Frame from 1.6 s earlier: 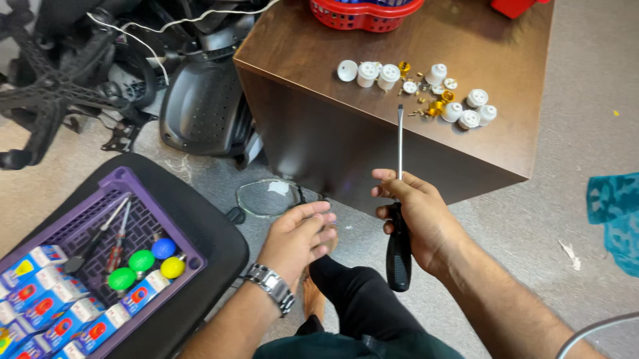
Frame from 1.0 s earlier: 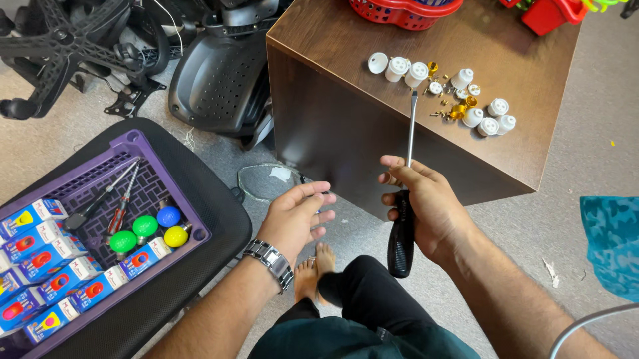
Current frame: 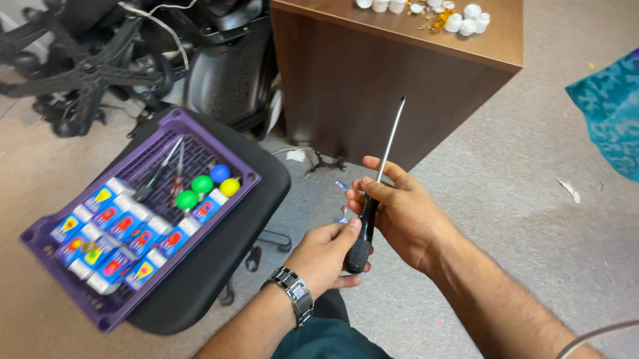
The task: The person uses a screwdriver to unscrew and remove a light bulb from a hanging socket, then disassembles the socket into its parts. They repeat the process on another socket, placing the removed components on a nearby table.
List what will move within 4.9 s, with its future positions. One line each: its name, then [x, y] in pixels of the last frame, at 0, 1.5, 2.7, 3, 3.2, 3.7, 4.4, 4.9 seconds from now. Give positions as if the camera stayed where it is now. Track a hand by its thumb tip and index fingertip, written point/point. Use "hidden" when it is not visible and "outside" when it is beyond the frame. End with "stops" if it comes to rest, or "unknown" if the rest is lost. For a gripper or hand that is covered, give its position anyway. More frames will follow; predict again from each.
black-handled flathead screwdriver: [372, 199] outside outside outside outside outside outside outside
left hand: [356, 218]/[368, 242] outside outside outside outside unknown
right hand: [365, 178]/[363, 162] outside outside outside outside outside outside unknown

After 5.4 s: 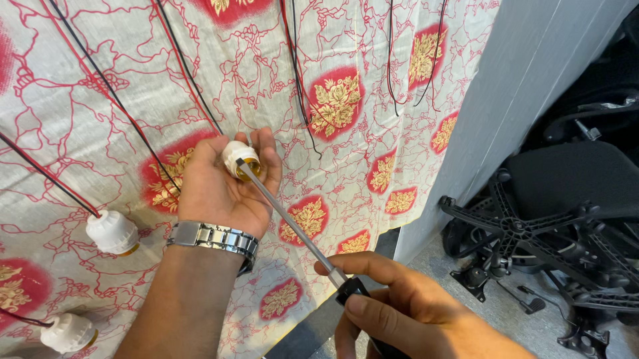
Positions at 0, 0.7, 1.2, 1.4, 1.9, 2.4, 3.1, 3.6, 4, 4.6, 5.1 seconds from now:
black-handled flathead screwdriver: [337, 278] [325, 277] [323, 277] [324, 275] [324, 276] [321, 276] [324, 272] [331, 265] [324, 268] [323, 271] [318, 286]
white and brass wired bulb socket: [241, 160] [231, 160] [230, 164] [230, 165] [231, 167] [234, 169] [230, 169] [233, 169] [233, 168] [229, 171] [226, 174]
left hand: [225, 140]/[239, 140] [215, 142]/[226, 138] [214, 147]/[224, 141] [217, 141]/[225, 140] [217, 142]/[228, 145] [208, 139]/[228, 148] [213, 146]/[226, 147] [217, 141]/[228, 147] [215, 140]/[228, 146] [213, 147]/[223, 152] [217, 150]/[221, 154]
right hand: [355, 304]/[343, 274] [347, 291]/[322, 279] [343, 284]/[317, 275] [342, 280]/[309, 276] [338, 284]/[314, 286] [331, 311]/[312, 270] [339, 284]/[320, 275] [346, 280]/[332, 281] [346, 283]/[320, 279] [366, 283]/[328, 289] [335, 285]/[316, 334]

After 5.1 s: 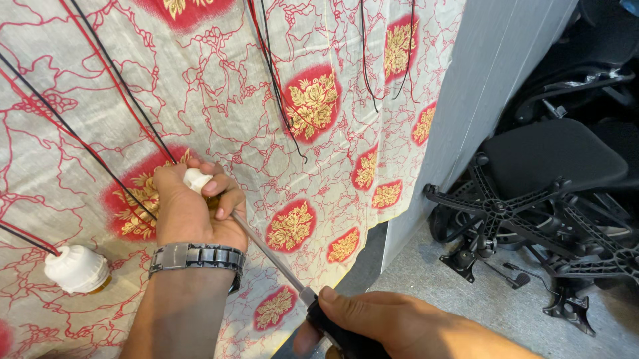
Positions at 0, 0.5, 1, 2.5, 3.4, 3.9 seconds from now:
black-handled flathead screwdriver: [308, 295] [311, 282] [320, 276] [322, 271] [322, 273] [322, 277]
left hand: [186, 160]/[191, 163] [183, 156]/[189, 160] [177, 158]/[187, 161] [170, 165]/[184, 163] [173, 164]/[186, 169] [175, 163]/[187, 170]
right hand: [324, 291]/[309, 346] [343, 287]/[308, 331] [335, 288]/[332, 307] [350, 303]/[364, 325] [351, 293]/[361, 335] [344, 288]/[344, 325]

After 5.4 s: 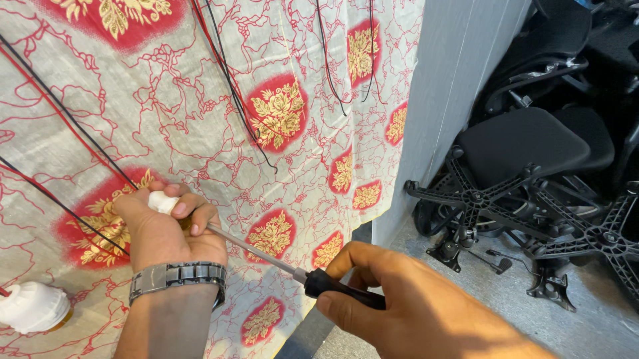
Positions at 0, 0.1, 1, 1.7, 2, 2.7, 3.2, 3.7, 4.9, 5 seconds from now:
black-handled flathead screwdriver: [300, 275] [300, 276] [298, 281] [296, 281] [298, 276] [295, 270] [296, 270] [290, 267] [293, 261] [293, 263]
left hand: [144, 183]/[155, 185] [145, 182]/[156, 185] [140, 185]/[156, 190] [134, 186]/[149, 191] [137, 185]/[151, 189] [134, 188]/[151, 193] [123, 186]/[152, 189] [123, 189]/[148, 181] [110, 193]/[151, 182] [123, 189]/[150, 183]
right hand: [311, 297]/[327, 299] [324, 291]/[339, 314] [315, 317]/[332, 305] [324, 299]/[336, 323] [318, 293]/[341, 317] [322, 291]/[342, 315] [322, 292]/[339, 310] [325, 299]/[317, 284] [337, 293]/[340, 286] [334, 294]/[334, 285]

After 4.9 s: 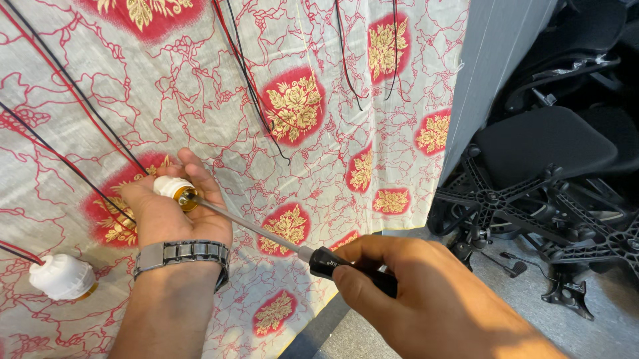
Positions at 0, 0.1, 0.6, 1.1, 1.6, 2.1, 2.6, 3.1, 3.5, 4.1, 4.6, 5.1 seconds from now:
black-handled flathead screwdriver: [305, 253] [304, 255] [305, 257] [311, 255] [316, 259] [344, 267] [353, 266] [322, 250] [306, 242] [300, 234] [297, 237] [292, 245]
white and brass wired bulb socket: [175, 190] [175, 193] [174, 190] [175, 189] [175, 186] [174, 181] [176, 184] [179, 174] stops
left hand: [129, 178]/[168, 169] [142, 175]/[167, 170] [146, 178]/[167, 166] [139, 177]/[166, 169] [144, 173]/[165, 164] [151, 159]/[166, 151] [157, 165]/[177, 155] [173, 145]/[182, 150] [155, 166]/[181, 151] [155, 169]/[185, 151] [153, 171]/[185, 152] [156, 169]/[182, 160]
right hand: [348, 288]/[351, 281] [344, 289]/[345, 280] [328, 284]/[332, 271] [342, 292]/[346, 269] [346, 298]/[349, 274] [363, 296]/[378, 286] [377, 295]/[383, 287] [360, 281]/[365, 267] [331, 276]/[337, 264] [339, 276]/[339, 234] [338, 282]/[339, 235] [342, 303]/[326, 268]

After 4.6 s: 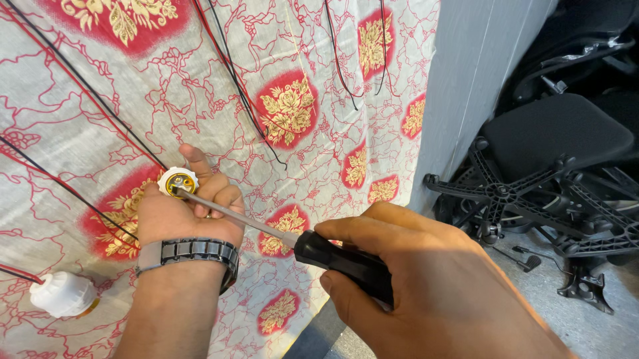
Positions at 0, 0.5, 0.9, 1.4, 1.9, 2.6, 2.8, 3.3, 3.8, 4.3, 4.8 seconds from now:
black-handled flathead screwdriver: [291, 239] [286, 248] [287, 250] [292, 239] [292, 291] [331, 292] [336, 289] [346, 298] [345, 316] [355, 311] [345, 301]
white and brass wired bulb socket: [179, 182] [178, 184] [182, 188] [171, 185] [167, 207] [189, 206] [193, 207] [190, 207] [192, 207] [198, 203] [197, 201]
left hand: [153, 180]/[183, 160] [155, 178]/[180, 168] [160, 172]/[185, 170] [145, 169]/[179, 180] [139, 190]/[177, 204] [171, 185]/[198, 209] [163, 193]/[201, 199] [159, 198]/[197, 192] [176, 193]/[196, 189] [190, 188]/[196, 190] [166, 199]/[201, 186]
right hand: [332, 283]/[333, 236] [336, 303]/[321, 269] [327, 295]/[317, 259] [346, 271]/[344, 249] [343, 321]/[338, 340] [391, 330]/[347, 285] [413, 355]/[374, 278] [393, 350]/[376, 277] outside/[380, 307] [420, 332]/[348, 319] [410, 325]/[355, 295]

